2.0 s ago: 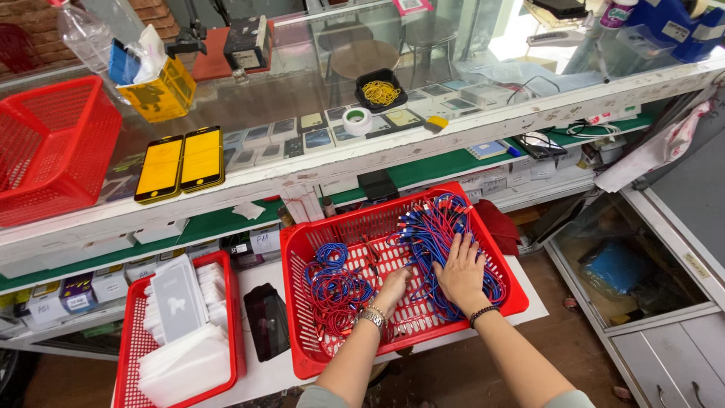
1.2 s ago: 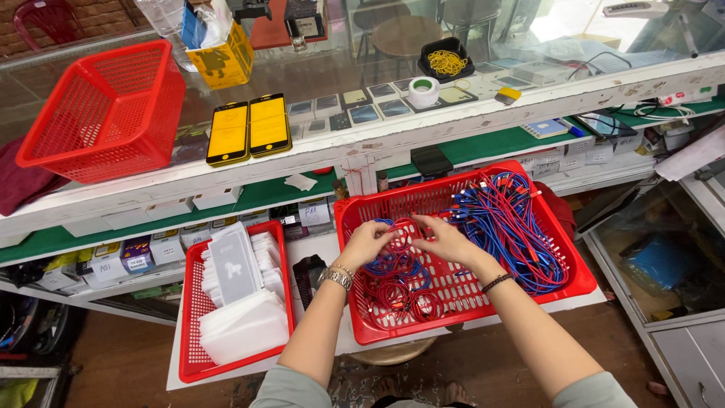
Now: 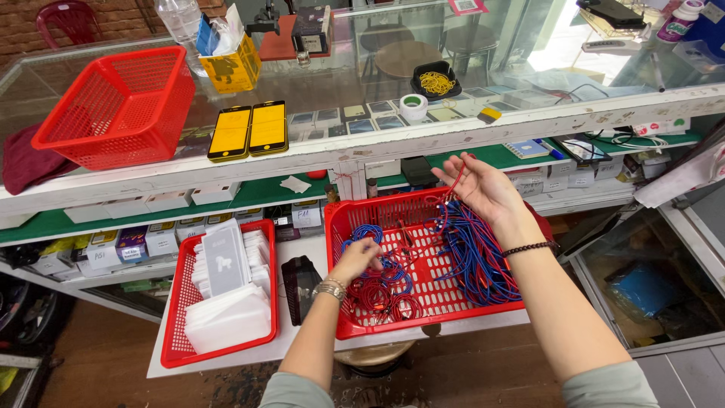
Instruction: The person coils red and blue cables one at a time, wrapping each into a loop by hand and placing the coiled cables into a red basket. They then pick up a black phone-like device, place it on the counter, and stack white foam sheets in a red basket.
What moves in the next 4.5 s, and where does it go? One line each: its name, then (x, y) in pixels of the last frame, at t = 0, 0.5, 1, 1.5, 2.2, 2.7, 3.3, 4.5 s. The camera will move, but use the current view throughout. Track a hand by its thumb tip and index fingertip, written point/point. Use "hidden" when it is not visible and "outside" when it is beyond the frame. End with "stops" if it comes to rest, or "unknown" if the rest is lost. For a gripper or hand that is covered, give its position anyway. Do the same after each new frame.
red braided cable: (455, 184) (376, 213) (365, 173) (447, 191) (460, 203) (448, 233) (410, 181) (479, 235)
left hand: (382, 249)/(385, 252) (351, 217)/(355, 224) (351, 174)/(349, 161) (357, 233)/(377, 236) (355, 193)/(358, 197) (314, 198)/(326, 197) (413, 193)/(421, 186) (365, 253)/(362, 258)
right hand: (462, 155)/(459, 157) (414, 174)/(407, 181) (375, 173)/(374, 185) (498, 152)/(486, 156) (570, 182)/(574, 201) (613, 230)/(607, 230) (410, 174)/(414, 176) (491, 243)/(511, 240)

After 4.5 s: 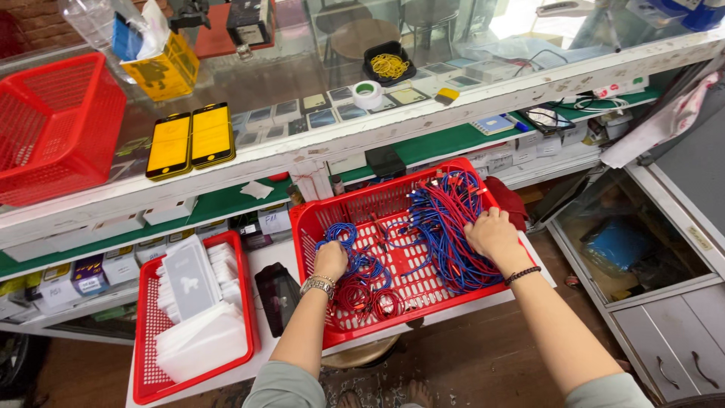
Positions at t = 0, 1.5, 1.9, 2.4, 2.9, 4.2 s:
red braided cable: (349, 290) (363, 231) (354, 224) (360, 184) (375, 206) (418, 212)
left hand: (344, 247)/(343, 252) (364, 219)/(370, 223) (342, 215)/(349, 222) (363, 234)/(362, 234) (372, 215)/(412, 247) (266, 201)/(274, 196)
right hand: (468, 222)/(487, 217) (384, 217)/(375, 202) (379, 210)/(372, 222) (404, 156)/(394, 169) (393, 176)/(382, 179) (573, 195)/(570, 202)

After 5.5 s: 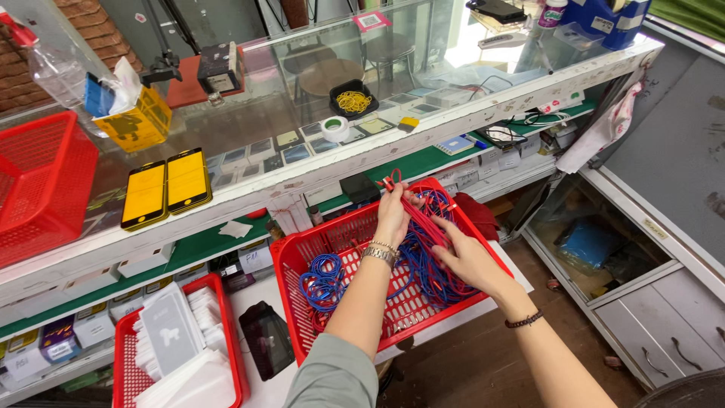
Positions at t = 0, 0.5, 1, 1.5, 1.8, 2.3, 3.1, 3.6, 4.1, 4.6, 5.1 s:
blue braided cable: (318, 290) (318, 290) (319, 282) (332, 258) (311, 244) (322, 252) (342, 244) (316, 215) (330, 251) (358, 235) (375, 230)
left hand: (397, 181)/(406, 185) (388, 217)/(387, 215) (338, 305)/(335, 298) (336, 237)/(336, 240) (305, 219)/(312, 220) (300, 245)/(306, 244) (352, 243)/(362, 240) (339, 251)/(325, 255) (332, 223)/(346, 215) (297, 222)/(302, 226) (254, 235)/(266, 236)
right hand: (434, 248)/(434, 218) (448, 251)/(447, 232) (431, 233)/(463, 215) (377, 254)/(373, 233) (356, 226)/(351, 231) (383, 204)/(374, 192) (390, 214)/(379, 214) (368, 172)/(355, 176) (346, 238)/(348, 245) (434, 198)/(432, 212) (508, 180)/(505, 181)

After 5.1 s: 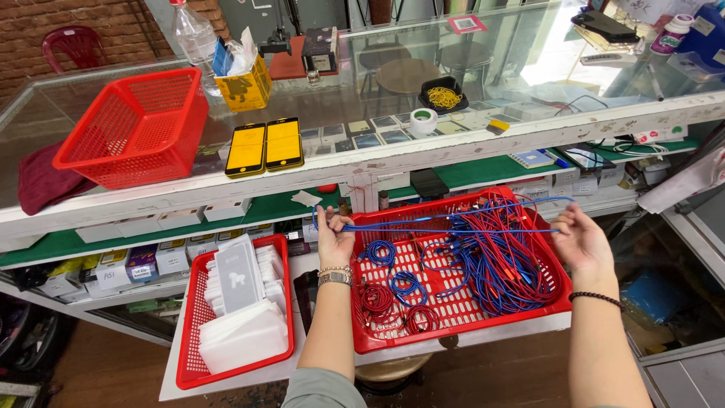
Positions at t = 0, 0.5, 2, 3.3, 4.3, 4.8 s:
blue braided cable: (447, 222) (472, 212) (459, 239) (457, 221) (484, 239) (485, 247)
left hand: (315, 209)/(326, 212) (345, 224)/(360, 242) (331, 203)/(342, 206) (435, 183)/(442, 183) (481, 268)/(450, 240) (390, 239)/(387, 240)
right hand: (582, 205)/(579, 206) (542, 180)/(527, 181) (610, 235)/(610, 243) (460, 256)/(455, 240) (495, 253)/(499, 236) (484, 226)/(489, 215)

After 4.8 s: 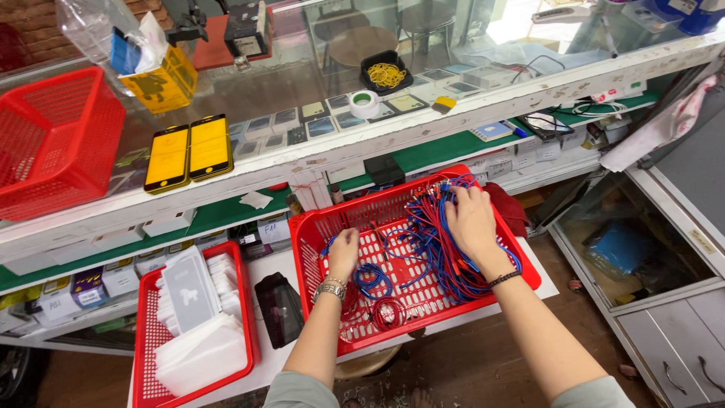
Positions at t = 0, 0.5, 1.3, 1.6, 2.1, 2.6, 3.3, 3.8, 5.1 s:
blue braided cable: (373, 280) (369, 274) (356, 226) (352, 243) (365, 205) (326, 225) (384, 206) (358, 208) (370, 219)
left hand: (357, 227)/(355, 228) (345, 253)/(346, 248) (353, 222)/(352, 225) (315, 216)/(317, 219) (304, 206)/(315, 206) (289, 195)/(299, 193) (381, 245)/(383, 234) (399, 245)/(398, 247) (343, 228)/(393, 249)
right hand: (447, 206)/(452, 193) (387, 277)/(381, 270) (360, 249)/(375, 233) (378, 228)/(371, 222) (423, 192)/(415, 188) (342, 248)/(342, 246) (413, 155)/(409, 167) (373, 181)/(366, 178) (369, 177)/(355, 179)

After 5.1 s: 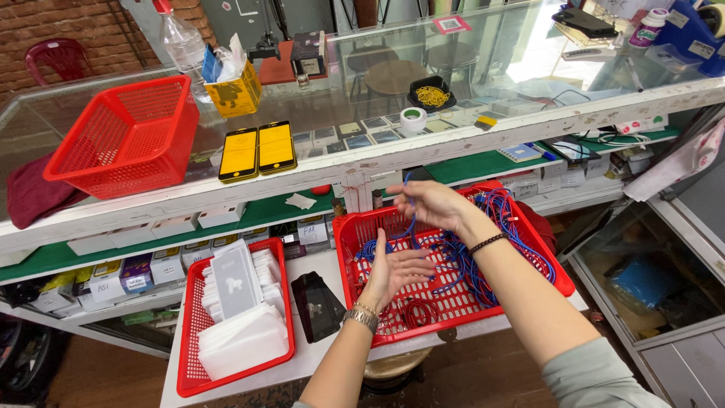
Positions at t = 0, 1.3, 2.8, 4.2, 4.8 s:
blue braided cable: (412, 221) (439, 224) (420, 226) (497, 228) (497, 228)
left hand: (381, 231)/(427, 255) (300, 213)/(306, 211) (412, 192)/(417, 188) (364, 225)/(363, 225) (378, 281)/(379, 280)
right hand: (407, 187)/(392, 189) (575, 208)/(566, 212) (426, 194)/(419, 196) (485, 255)/(507, 237) (425, 263)/(426, 243)

